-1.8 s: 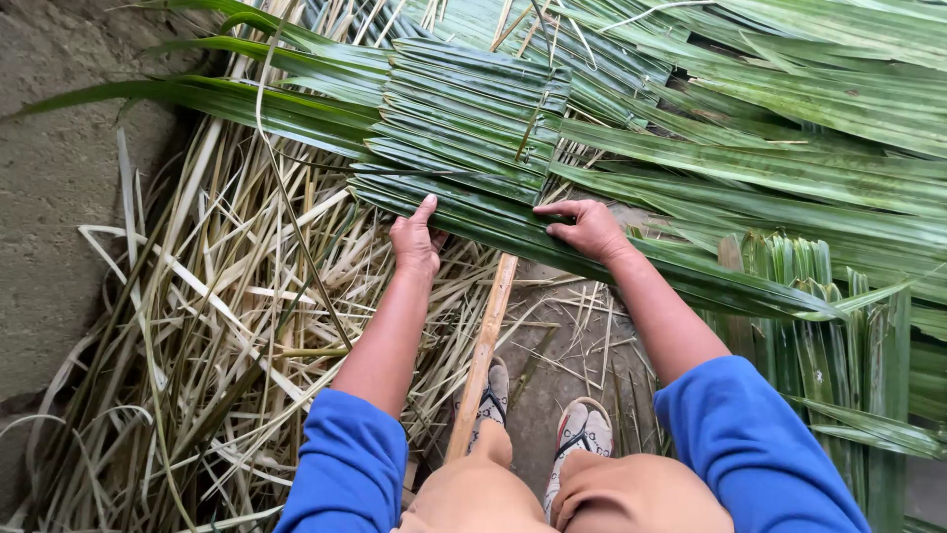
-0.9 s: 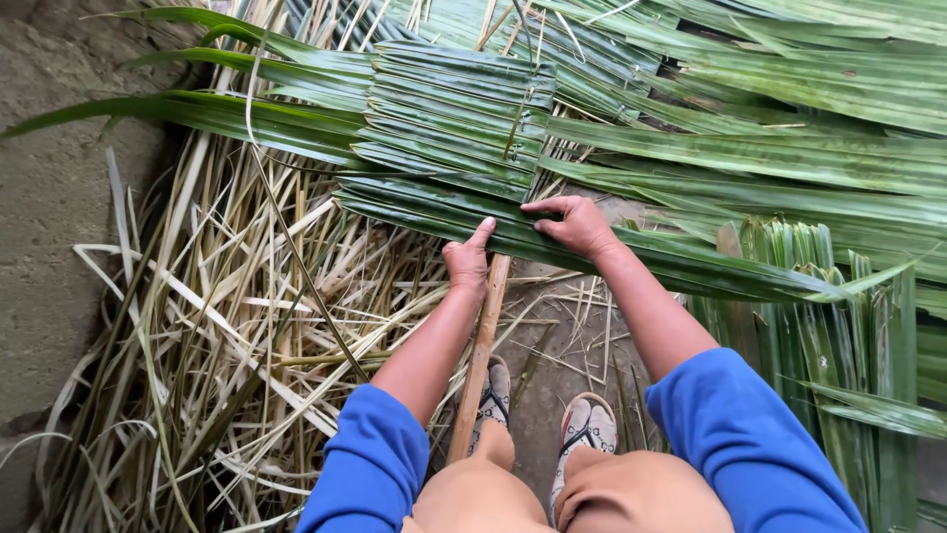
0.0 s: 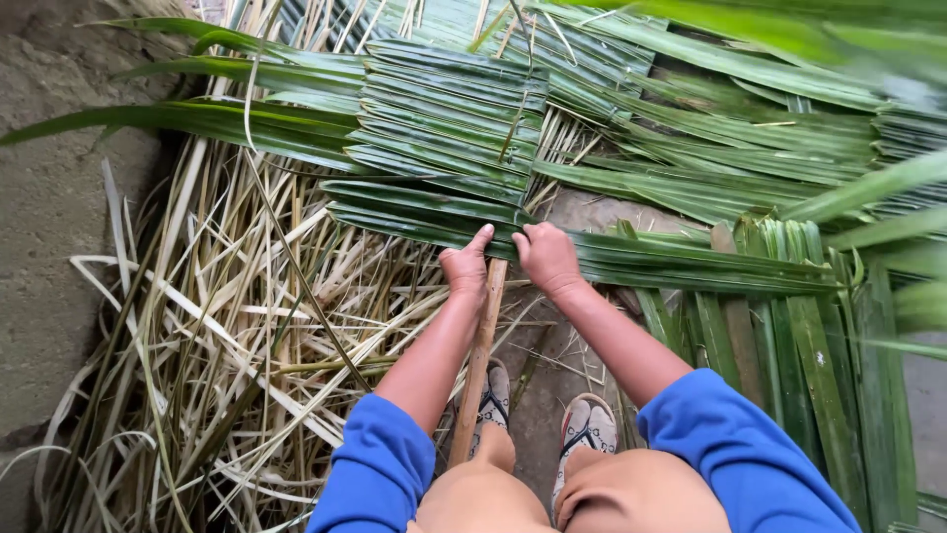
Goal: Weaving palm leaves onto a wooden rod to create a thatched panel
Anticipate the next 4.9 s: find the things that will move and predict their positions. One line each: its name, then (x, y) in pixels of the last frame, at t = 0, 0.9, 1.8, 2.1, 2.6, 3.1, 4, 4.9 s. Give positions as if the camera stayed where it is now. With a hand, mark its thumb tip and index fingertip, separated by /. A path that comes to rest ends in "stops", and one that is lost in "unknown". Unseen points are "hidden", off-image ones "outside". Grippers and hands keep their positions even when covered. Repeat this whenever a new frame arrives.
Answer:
bunch of green palm leaves: (473, 221) (438, 217) (422, 220) (410, 241) (416, 216) (417, 208) stops
left hand: (491, 220)/(478, 231) (494, 227)/(483, 241) (409, 198)/(404, 210) (396, 220)/(392, 233) (402, 204)/(402, 221) (421, 193)/(418, 212) (437, 193)/(431, 211) (438, 190)/(432, 206)
right hand: (514, 236)/(523, 232) (509, 214)/(516, 210) (507, 223)/(512, 215) (509, 225)/(512, 228) (509, 219)/(506, 215) (517, 211)/(508, 205) (519, 217)/(513, 212) (518, 214)/(514, 215)

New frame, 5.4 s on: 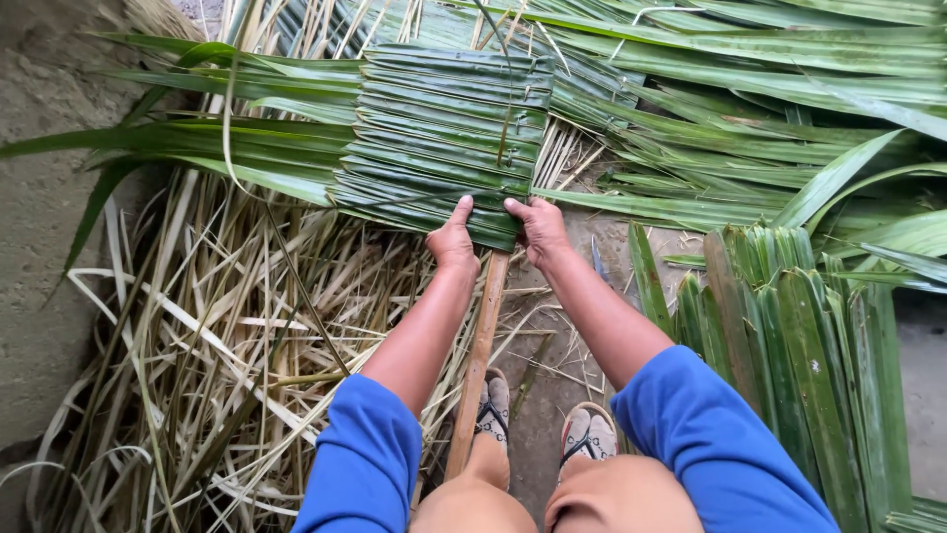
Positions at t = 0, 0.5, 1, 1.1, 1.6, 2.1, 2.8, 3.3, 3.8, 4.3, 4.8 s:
thatched palm panel on wooden rod: (448, 141) (455, 150) (458, 147) (457, 143) (456, 146) (455, 145) (451, 144) (456, 123) stops
long thin stitching strip: (507, 116) (507, 116) (517, 104) (518, 111) (539, 126) (467, 106) (448, 108) (421, 115) (418, 139) (421, 239) (419, 239)
left hand: (472, 187)/(457, 204) (484, 196)/(474, 213) (489, 200)/(479, 216) (486, 203)/(478, 219) (489, 193)/(482, 211) (487, 204)/(477, 217) (480, 197)/(472, 211) (474, 178)/(464, 191) (469, 177)/(456, 186) (476, 176)/(460, 187) (471, 183)/(457, 191)
right hand: (508, 199)/(516, 199) (509, 210)/(520, 212) (503, 149)/(504, 148) (506, 141)/(511, 136) (544, 184)/(546, 179) (515, 194)/(516, 192) (501, 203)/(516, 202) (514, 207)/(507, 192) (544, 224)/(535, 216) (506, 224)/(499, 217) (517, 223)/(512, 216)

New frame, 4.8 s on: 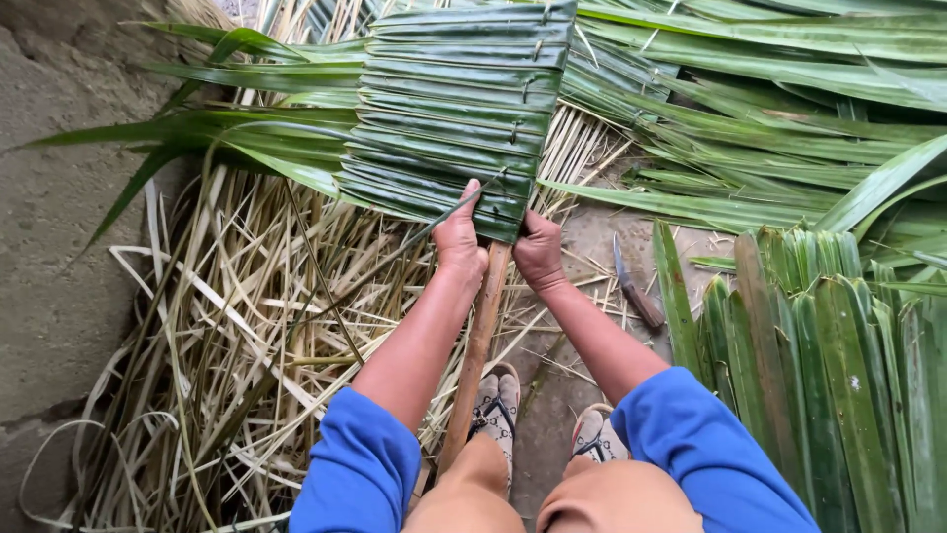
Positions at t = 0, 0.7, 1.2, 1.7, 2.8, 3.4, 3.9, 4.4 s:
thatched palm panel on wooden rod: (457, 118) (458, 142) (447, 148) (448, 149) (456, 147) (458, 146) (454, 149) (440, 144)
long thin stitching strip: (422, 235) (479, 168) (459, 166) (480, 229) (535, 115) (524, 149) (518, 181) (484, 285)
left hand: (479, 179)/(466, 187) (483, 182)/(471, 197) (478, 199)/(467, 209) (478, 204)/(474, 210) (500, 204)/(497, 213) (501, 210)/(497, 225) (505, 214)/(514, 229) (499, 205)/(495, 221)
right hand: (524, 221)/(518, 213) (504, 219)/(506, 218) (491, 228)/(491, 228) outside (512, 168)/(514, 163) (497, 234)/(500, 235) (486, 286)/(477, 255) (471, 372)/(473, 360)

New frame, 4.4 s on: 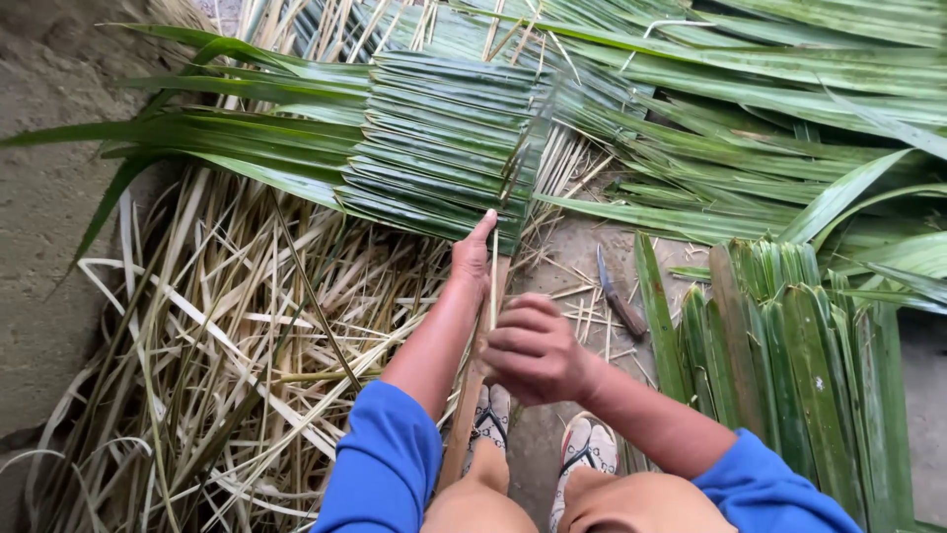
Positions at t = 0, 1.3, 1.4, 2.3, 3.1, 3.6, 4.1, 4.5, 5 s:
bunch of green palm leaves: hidden hidden hidden hidden (703, 396) (627, 357) (608, 357) (592, 349) (610, 358)
long thin stitching strip: (494, 289) (496, 301) (482, 346) (542, 287) (572, 498) stops
left hand: (499, 211)/(494, 227) (502, 219)/(495, 231) (504, 220)/(497, 234) (500, 215)/(499, 239) (551, 381)/(567, 374) (631, 334)/(621, 324) (614, 343)/(589, 320) (601, 330)/(583, 324) (599, 358)/(603, 331)
right hand: (484, 374)/(483, 362) (474, 369)/(451, 349) (480, 386)/(459, 336) (468, 371)/(471, 354) (744, 424)/(749, 421) (670, 400)/(669, 388) (629, 352)/(633, 345) (578, 384)/(601, 337) (622, 369)/(628, 340)

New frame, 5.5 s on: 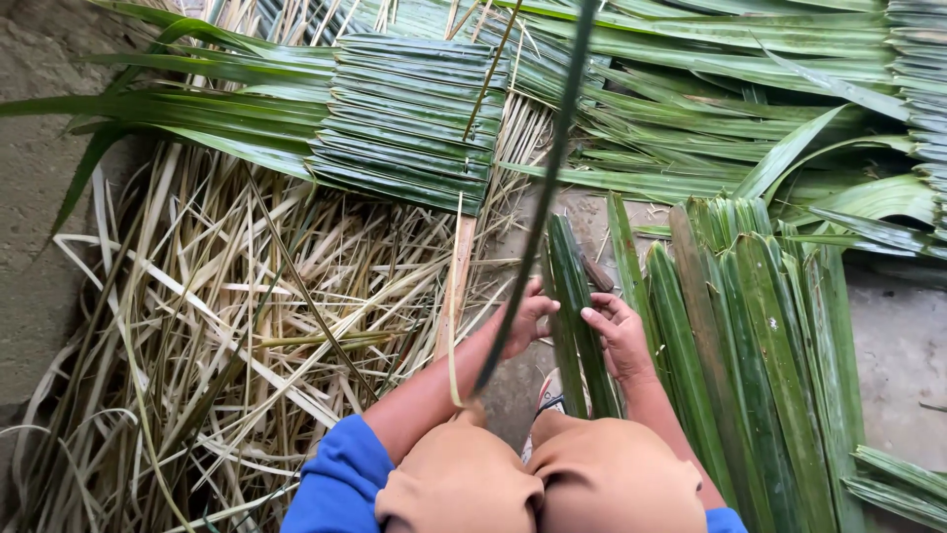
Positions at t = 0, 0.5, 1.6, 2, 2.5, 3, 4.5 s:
bunch of green palm leaves: (577, 318) (552, 328) (562, 324) (571, 319) (560, 321) (563, 323) (447, 231)
left hand: (565, 305)/(553, 275) (557, 296)/(545, 281) (546, 286)/(543, 285) (552, 291)/(550, 285) (557, 295)/(546, 292) (552, 299)/(543, 300) (370, 207)/(360, 223)
right hand: (583, 312)/(590, 296) (561, 317)/(563, 301) (583, 322)/(586, 314) (579, 304)/(587, 291) (566, 309)/(577, 298) (568, 330)/(574, 301) (484, 239)/(473, 218)

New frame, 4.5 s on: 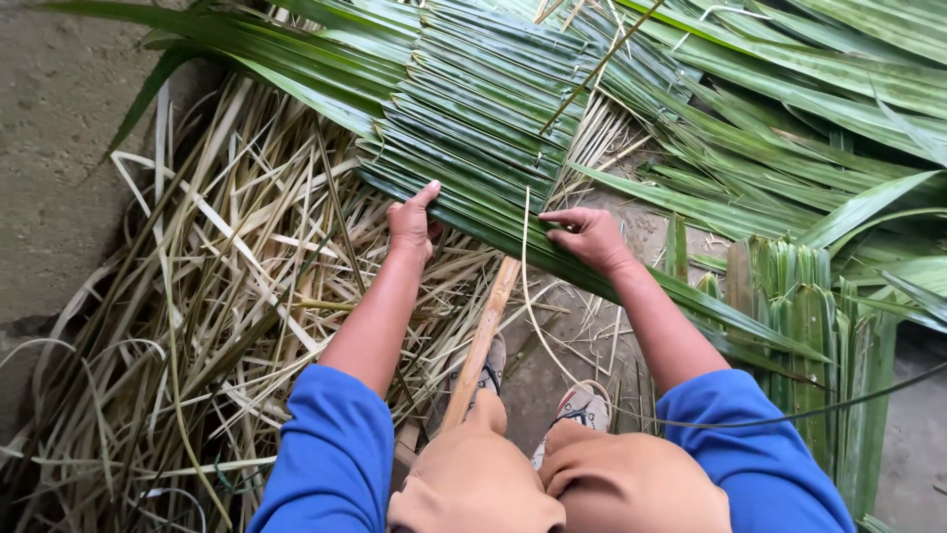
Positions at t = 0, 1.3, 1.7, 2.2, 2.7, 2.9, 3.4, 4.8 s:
bunch of green palm leaves: (500, 222) (496, 218) (498, 221) (495, 225) (488, 227) (484, 225) (451, 216) (424, 236)
left hand: (434, 185)/(418, 198) (432, 184)/(419, 202) (508, 237)/(495, 245) (507, 225)/(493, 232) (505, 223)/(490, 232) (505, 222)/(490, 231) (509, 224)/(493, 239) (410, 221)/(410, 241)
right hand: (548, 240)/(542, 218) (554, 241)/(549, 220) (556, 242)/(547, 222) (556, 239)/(548, 225) (543, 255)/(547, 237) (536, 242)/(534, 236) (524, 217)/(530, 217) (538, 225)/(530, 226)

